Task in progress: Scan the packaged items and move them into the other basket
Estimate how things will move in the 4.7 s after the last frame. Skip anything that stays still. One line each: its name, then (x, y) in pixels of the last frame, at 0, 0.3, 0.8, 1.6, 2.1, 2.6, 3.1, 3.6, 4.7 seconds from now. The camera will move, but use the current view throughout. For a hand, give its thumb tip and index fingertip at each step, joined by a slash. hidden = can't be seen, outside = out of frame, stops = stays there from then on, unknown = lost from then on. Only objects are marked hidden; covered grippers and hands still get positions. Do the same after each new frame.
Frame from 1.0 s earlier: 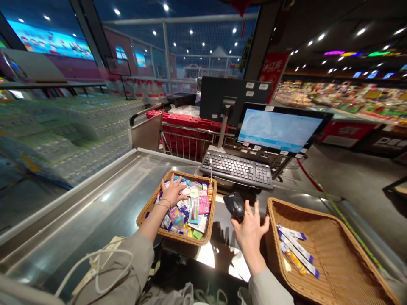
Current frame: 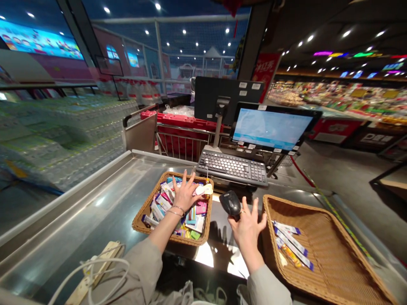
black barcode scanner: (230, 204) (233, 205) (235, 205) (236, 206) (238, 207) (251, 210) (268, 219) (288, 230) (322, 251)
white and pale yellow packet: (204, 190) (211, 190) (219, 191) (220, 190) (223, 191) (232, 193) (245, 198) (261, 205) (287, 240)
left hand: (202, 196)/(199, 186) (209, 196)/(206, 186) (216, 196)/(214, 186) (217, 196)/(216, 186) (219, 194)/(219, 186) (229, 198)/(228, 186) (242, 202)/(242, 190) (258, 208)/(260, 196) (283, 217)/(294, 209)
right hand: (234, 214)/(234, 207) (236, 215)/(236, 207) (239, 216)/(239, 209) (239, 215)/(240, 207) (242, 218)/(242, 210) (254, 222)/(257, 212) (269, 230)/(275, 222) (289, 241)/(300, 234) (322, 262)/(340, 259)

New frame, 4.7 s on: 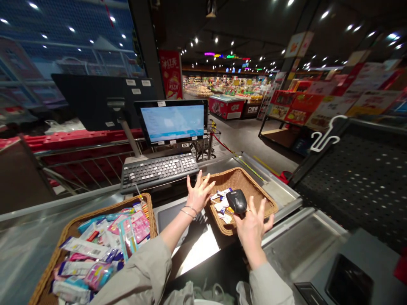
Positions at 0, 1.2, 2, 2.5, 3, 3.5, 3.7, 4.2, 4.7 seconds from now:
black barcode scanner: (237, 202) (185, 202) (167, 208) (171, 207) (171, 207) (170, 208) (169, 209) stops
teal and white flat packet: (128, 238) (128, 238) (128, 238) (128, 238) (128, 238) (127, 229) (127, 229) (125, 228) (133, 218)
left hand: (212, 194)/(216, 182) (152, 213)/(150, 201) (136, 244)/(114, 242) (137, 246)/(121, 239) (130, 250)/(124, 242) (119, 243)/(120, 233) (122, 243)/(118, 235) (115, 239)/(117, 227) (125, 228)/(125, 216)
right hand: (238, 210)/(245, 200) (189, 210)/(191, 199) (173, 216)/(173, 205) (177, 216)/(177, 204) (177, 215)/(177, 204) (176, 217)/(176, 206) stops

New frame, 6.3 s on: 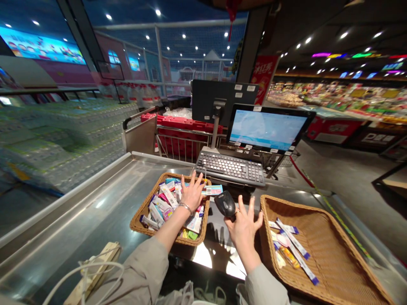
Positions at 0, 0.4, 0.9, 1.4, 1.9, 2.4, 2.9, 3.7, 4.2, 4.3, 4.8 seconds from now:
black barcode scanner: (225, 204) (225, 204) (226, 205) (232, 206) (240, 209) (250, 213) (266, 221) (292, 233) (314, 249) (318, 252) (300, 239)
teal and white flat packet: (213, 190) (215, 190) (217, 190) (223, 190) (231, 192) (240, 194) (255, 199) (277, 211) (292, 223) (294, 225) (271, 218)
left hand: (204, 194)/(206, 185) (206, 193)/(208, 184) (208, 194)/(210, 185) (214, 194)/(216, 185) unknown
right hand: (230, 215)/(231, 204) (230, 215)/(230, 207) (230, 215)/(230, 205) (238, 218)/(239, 204) (247, 221)/(251, 206) (255, 226)/(261, 211) (271, 235)/(278, 221) (296, 250)/(308, 239) (320, 269)/(334, 257) (323, 272)/(338, 260) (304, 254)/(314, 243)

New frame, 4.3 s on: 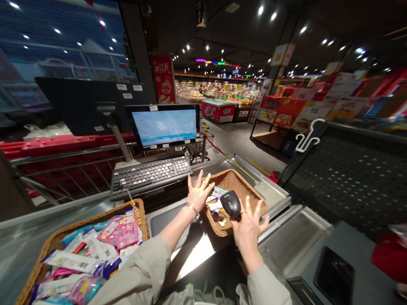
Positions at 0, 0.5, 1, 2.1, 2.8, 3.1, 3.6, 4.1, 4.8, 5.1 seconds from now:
black barcode scanner: (231, 203) (221, 202) (198, 203) (162, 213) (161, 216) (159, 218) (159, 219) (155, 220) stops
teal and white flat packet: (219, 193) (204, 199) stops
pink printed packet: (121, 232) (121, 232) (121, 232) (121, 232) (121, 232) (121, 234) (121, 233) (109, 232) (121, 217) (126, 214)
left hand: (208, 192)/(215, 184) (198, 193)/(199, 180) (174, 201)/(172, 188) (128, 244)/(111, 227) (136, 240)/(117, 231) (128, 242)/(110, 235) (126, 241)/(111, 237) (111, 241)/(98, 234) (123, 232)/(109, 219) (128, 229)/(115, 214)
right hand: (236, 215)/(239, 201) (225, 211)/(228, 200) (203, 211)/(204, 200) (170, 221)/(168, 210) (169, 223)/(167, 213) (168, 224)/(166, 214) (167, 225)/(164, 215) (163, 226)/(160, 215) stops

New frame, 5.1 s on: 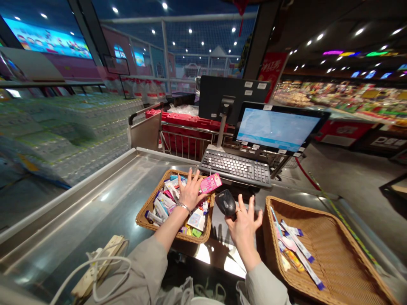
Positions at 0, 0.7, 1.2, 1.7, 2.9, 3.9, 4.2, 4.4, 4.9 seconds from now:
black barcode scanner: (226, 203) (223, 205) (223, 206) (224, 208) (261, 213) (298, 238) (309, 245) (317, 251) (332, 260)
pink printed packet: (211, 183) (215, 184) (216, 184) (218, 184) (247, 188) (278, 205) (286, 211) (291, 215) (287, 256)
left hand: (207, 194)/(204, 178) (210, 195)/(208, 178) (212, 196)/(209, 178) (213, 195)/(211, 178) (242, 199)/(240, 180) (272, 216)/(277, 196) (278, 220)/(285, 200) (283, 223)/(291, 205) (293, 223)/(301, 206)
right hand: (231, 214)/(232, 203) (230, 217)/(228, 207) (229, 218)/(228, 210) (230, 220)/(228, 211) (266, 227)/(272, 212) (304, 255)/(315, 243) (312, 262)/(325, 251) (322, 270)/(335, 259) (336, 279)/(347, 268)

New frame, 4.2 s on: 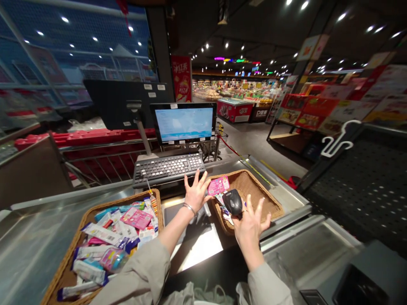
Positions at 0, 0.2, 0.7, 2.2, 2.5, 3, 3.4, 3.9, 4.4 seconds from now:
black barcode scanner: (233, 202) (237, 203) (245, 203) (188, 202) (184, 203) (178, 202) (177, 201) (177, 203) (173, 206)
pink printed packet: (219, 186) (223, 186) (230, 219) stops
left hand: (213, 197)/(212, 179) (216, 197)/(216, 180) (221, 193)/(221, 178) (145, 218)/(142, 203) (139, 229)/(137, 210) (135, 232)/(141, 211) (135, 233)/(143, 212) (138, 227)/(139, 207) (144, 218)/(140, 200)
right hand: (237, 212)/(241, 200) (242, 214)/(246, 201) (249, 214)/(252, 202) (195, 210)/(194, 197) (190, 211)/(189, 198) (185, 209)/(184, 198) (184, 209)/(184, 197) (184, 211)/(183, 199) (181, 214)/(179, 202)

